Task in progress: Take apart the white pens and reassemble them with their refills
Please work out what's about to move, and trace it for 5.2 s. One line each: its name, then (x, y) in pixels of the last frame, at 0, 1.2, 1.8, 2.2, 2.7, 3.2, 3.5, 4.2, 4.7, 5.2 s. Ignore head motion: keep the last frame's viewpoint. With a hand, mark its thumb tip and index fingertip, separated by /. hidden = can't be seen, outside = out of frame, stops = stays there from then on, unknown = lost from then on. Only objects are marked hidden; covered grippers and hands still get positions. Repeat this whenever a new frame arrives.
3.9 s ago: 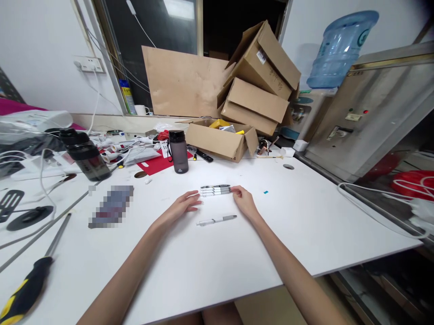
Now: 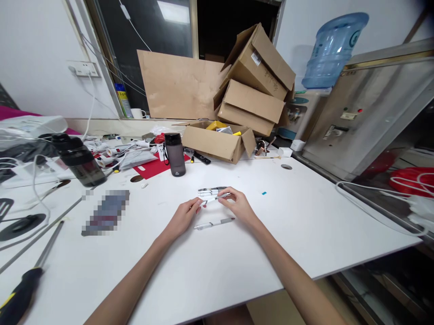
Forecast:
thin black pen refill: hidden (217, 194) (214, 195) (213, 197) (227, 183) (226, 184) (223, 185) (223, 183) (227, 184) (228, 184)
right hand: (219, 199)/(218, 197) (228, 192)/(226, 189) (227, 193)/(224, 197) (223, 195)/(221, 202) (236, 185)/(233, 187) (236, 185)/(232, 184) (233, 186)/(230, 185) (232, 185)/(229, 186) (238, 181)/(235, 192) (237, 181)/(234, 192)

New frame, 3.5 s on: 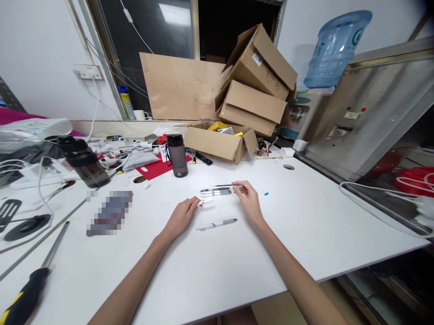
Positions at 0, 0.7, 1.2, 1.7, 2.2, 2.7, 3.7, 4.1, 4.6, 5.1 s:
right hand: (236, 186)/(232, 185) (235, 185)/(231, 186) (240, 181)/(238, 193) (240, 182)/(237, 193) (237, 186)/(234, 187) stops

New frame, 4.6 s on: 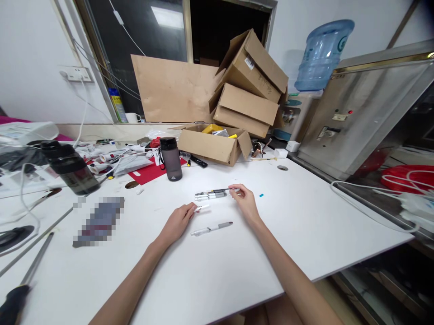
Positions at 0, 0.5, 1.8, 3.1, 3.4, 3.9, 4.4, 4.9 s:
thin black pen refill: (221, 190) (222, 187) (220, 195) (212, 199) stops
right hand: (231, 190)/(229, 189) (231, 189)/(229, 188) (232, 188)/(233, 199) (232, 192)/(231, 188) (229, 191)/(229, 189) (227, 193)/(227, 191) (226, 193)/(226, 192) (224, 195)/(224, 195)

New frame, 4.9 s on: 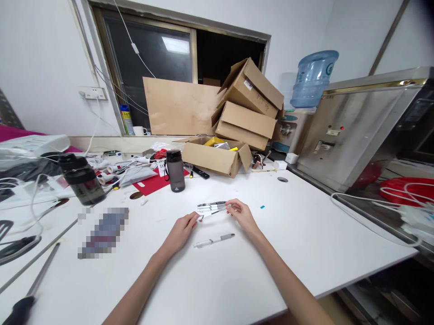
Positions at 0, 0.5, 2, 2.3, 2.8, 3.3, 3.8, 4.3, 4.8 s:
right hand: (227, 206)/(226, 206) (224, 210)/(223, 209) (221, 211)/(219, 212) (223, 209)/(218, 214) (223, 210)/(218, 214) (221, 214)/(217, 212) (221, 213)/(217, 213) stops

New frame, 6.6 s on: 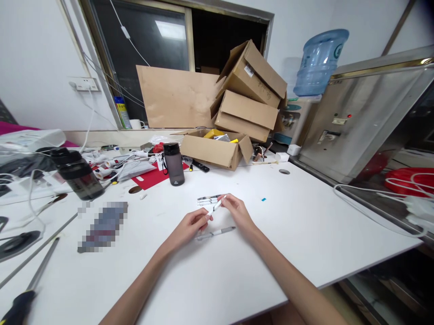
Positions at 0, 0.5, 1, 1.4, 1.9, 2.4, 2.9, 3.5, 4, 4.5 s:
white pen with grey grip: (212, 212) (234, 201) (237, 202) (238, 201) (238, 202) (234, 201) (218, 217) (212, 204) (212, 225) (213, 230)
left hand: (211, 215)/(211, 223) (205, 215)/(208, 220) (204, 215)/(206, 220) (204, 215)/(206, 220) (203, 216)/(206, 220) (203, 214)/(206, 218) (211, 217)/(212, 218) (198, 205)/(196, 210) (197, 225)/(197, 228) (198, 242)/(200, 232)
right hand: (222, 199)/(218, 202) (246, 185)/(245, 189) (251, 185)/(252, 194) (253, 184)/(253, 194) (252, 185)/(253, 193) (234, 194)/(229, 189) (217, 218)/(214, 218) (228, 200)/(225, 206) (224, 220)/(221, 222) (226, 233)/(222, 227)

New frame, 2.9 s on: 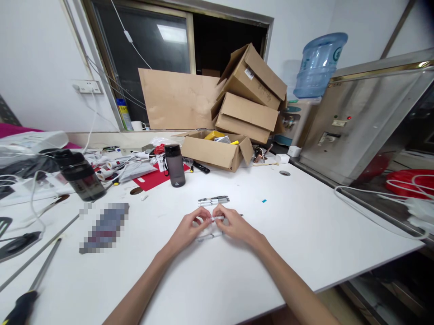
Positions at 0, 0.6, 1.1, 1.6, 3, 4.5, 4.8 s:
white pen with grey grip: (218, 218) (213, 205) (213, 226) (213, 231) stops
white pen with grey grip: (214, 202) (214, 202) (214, 202) (214, 202) (214, 202) (215, 205) (213, 211)
left hand: (212, 218)/(213, 220) (198, 207)/(197, 211) (198, 226)/(198, 229) (198, 243)/(201, 233) (194, 209)/(194, 207) (197, 207)/(194, 201) (203, 216)/(200, 209)
right hand: (218, 219)/(215, 220) (228, 202)/(226, 207) (224, 221)/(222, 224) (227, 235)/(222, 228) (236, 205)/(234, 203) (230, 204)/(230, 202) (228, 205)/(227, 206)

